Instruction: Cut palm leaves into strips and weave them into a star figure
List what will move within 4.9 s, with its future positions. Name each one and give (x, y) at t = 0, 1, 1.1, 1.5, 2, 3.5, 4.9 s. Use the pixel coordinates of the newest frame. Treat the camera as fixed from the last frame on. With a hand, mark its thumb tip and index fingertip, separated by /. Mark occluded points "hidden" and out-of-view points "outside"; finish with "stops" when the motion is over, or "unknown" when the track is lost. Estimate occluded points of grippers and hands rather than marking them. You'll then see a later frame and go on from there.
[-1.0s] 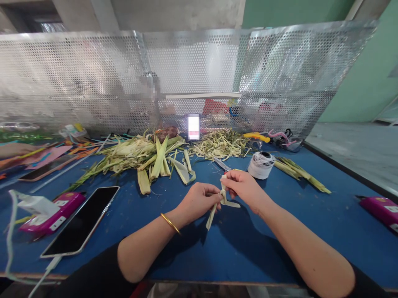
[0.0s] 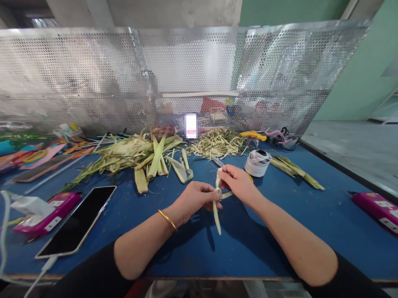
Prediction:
woven palm leaf strip star: (218, 194) (206, 182) (205, 181) (202, 179) (203, 179) (222, 177) (224, 179)
left hand: (226, 194)/(220, 201) (215, 181)/(209, 187) (214, 179)/(209, 186) (208, 170)/(208, 180) (212, 176)/(209, 177) (229, 178)/(229, 182) (230, 180)/(226, 185)
right hand: (217, 172)/(220, 179) (206, 193)/(203, 193) (207, 193)/(203, 194) (208, 195)/(202, 199) (206, 200)/(200, 206) (226, 162)/(226, 172) (228, 165)/(232, 175)

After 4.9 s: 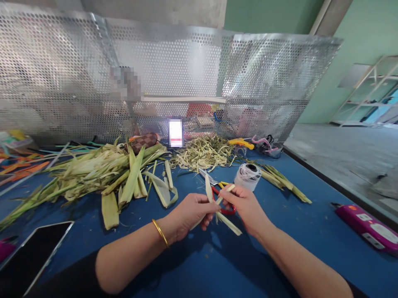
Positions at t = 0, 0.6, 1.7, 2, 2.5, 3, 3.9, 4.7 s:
woven palm leaf strip star: (215, 207) (220, 212) (210, 192) (208, 191) (207, 194) (214, 200) (210, 196) (220, 215)
left hand: (221, 208)/(217, 215) (230, 216)/(226, 230) (219, 193)/(217, 196) (214, 187)/(217, 194) (216, 191)/(211, 197) (223, 199)/(220, 206) (215, 193)/(213, 202) (227, 212)/(222, 230)
right hand: (219, 190)/(223, 200) (214, 198)/(221, 209) (208, 210)/(216, 223) (220, 196)/(218, 202) (223, 193)/(223, 204) (220, 191)/(220, 200) (219, 200)/(226, 212) (220, 195)/(223, 202)

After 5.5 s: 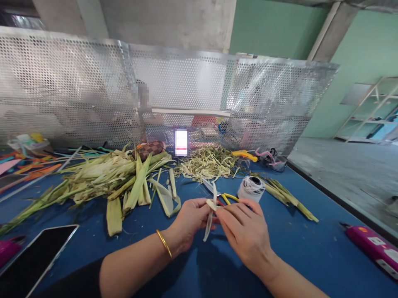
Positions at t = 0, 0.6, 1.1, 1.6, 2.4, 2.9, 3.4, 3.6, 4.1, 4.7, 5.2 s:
woven palm leaf strip star: (213, 206) (214, 205) (217, 208) (216, 207) (217, 212) (223, 213) (215, 201) (215, 203) (212, 204) (217, 206) (218, 207)
left hand: (220, 204)/(223, 209) (224, 203)/(224, 209) (225, 207)/(224, 211) (226, 209)/(224, 209) (225, 216)/(226, 225) (228, 221)/(229, 227) (222, 201)/(217, 212) (222, 203)/(217, 213) (219, 205)/(219, 208) (223, 208)/(220, 211) (224, 213)/(226, 212)
right hand: (223, 214)/(215, 215) (223, 212)/(215, 210) (225, 209)/(221, 213) (220, 205)/(221, 212) (225, 210)/(219, 213) (225, 205)/(230, 217) (231, 201)/(229, 201) (225, 206)/(222, 205) (218, 216)/(215, 223) (227, 201)/(221, 201) (225, 207)/(226, 213)

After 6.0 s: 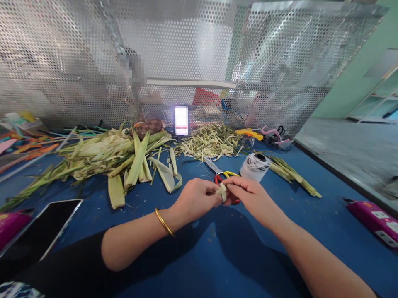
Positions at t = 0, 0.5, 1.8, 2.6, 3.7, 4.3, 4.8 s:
woven palm leaf strip star: (223, 192) (229, 201) (222, 196) (212, 181) (214, 182) stops
left hand: (221, 199)/(226, 204) (232, 208)/(228, 213) (231, 200)/(228, 205) (219, 188)/(219, 192) (220, 181)/(222, 186) (222, 178)/(217, 179) (222, 184)/(221, 185)
right hand: (224, 186)/(219, 192) (228, 180)/(228, 189) (224, 180)/(225, 188) (213, 199)/(205, 194) (213, 211)/(204, 206) (213, 189)/(218, 202) (227, 176)/(227, 188)

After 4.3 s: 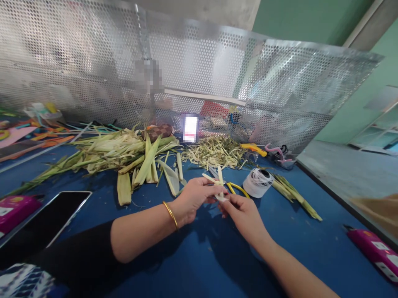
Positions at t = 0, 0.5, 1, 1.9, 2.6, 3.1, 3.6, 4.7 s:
woven palm leaf strip star: (220, 188) (223, 189) (224, 201) (227, 213) (222, 183) (222, 190) (219, 186) (228, 202)
left hand: (229, 188)/(224, 188) (228, 193)/(227, 194) (234, 207)/(227, 209) (234, 218)/(231, 226) (229, 188)/(230, 191) (231, 194)/(230, 195) (226, 187)/(229, 190) (233, 205)/(230, 213)
right hand: (219, 197)/(222, 211) (234, 186)/(232, 198) (231, 190)/(234, 200) (227, 192)/(229, 201) (240, 198)/(236, 202) (222, 204)/(223, 215) (233, 197)/(233, 190) (234, 188)/(236, 200)

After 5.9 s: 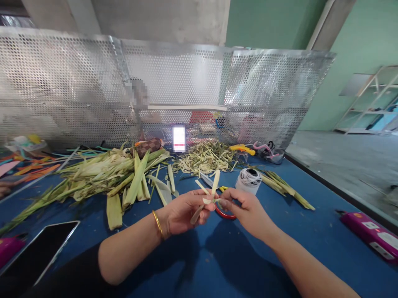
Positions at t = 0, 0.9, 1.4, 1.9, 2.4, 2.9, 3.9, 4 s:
woven palm leaf strip star: (210, 200) (217, 198) (212, 195) (211, 196) (212, 196) (207, 191) (208, 194) (209, 195)
left hand: (215, 200)/(214, 198) (220, 195)/(224, 199) (210, 189)/(218, 195) (215, 193)/(216, 203) (218, 199)/(220, 200) (214, 189)/(214, 192) (210, 187)/(216, 195) (212, 189)/(216, 197)
right hand: (219, 201)/(226, 210) (218, 205)/(215, 208) (218, 200)/(229, 212) (217, 204)/(222, 220) (223, 195)/(225, 206) (222, 201)/(218, 193) (225, 195)/(221, 187) (221, 197)/(219, 196)

